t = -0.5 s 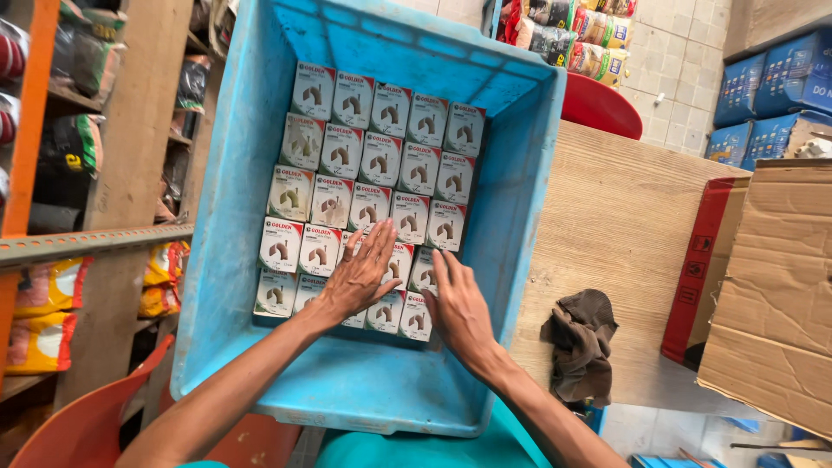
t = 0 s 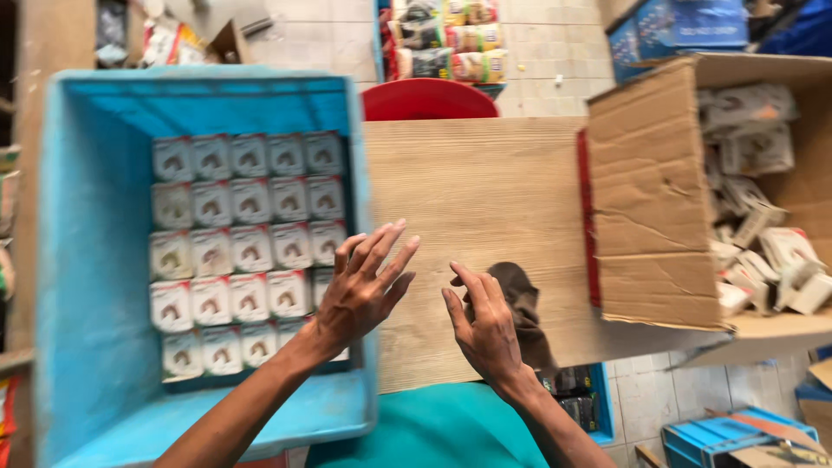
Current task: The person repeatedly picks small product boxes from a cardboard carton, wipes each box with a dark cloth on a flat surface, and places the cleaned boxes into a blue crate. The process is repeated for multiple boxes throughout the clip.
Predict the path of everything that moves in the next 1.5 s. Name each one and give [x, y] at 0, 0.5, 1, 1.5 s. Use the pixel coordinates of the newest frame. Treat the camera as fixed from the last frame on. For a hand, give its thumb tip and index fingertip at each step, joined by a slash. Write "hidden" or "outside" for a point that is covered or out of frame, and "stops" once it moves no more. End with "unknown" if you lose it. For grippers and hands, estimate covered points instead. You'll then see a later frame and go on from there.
left hand: [415, 272]/[420, 243] [736, 260]/[766, 237] [729, 150]/[787, 114] [749, 151]/[800, 96]
right hand: [445, 290]/[450, 262] [788, 297]/[802, 270] [795, 161]/outside [765, 150]/[795, 96]

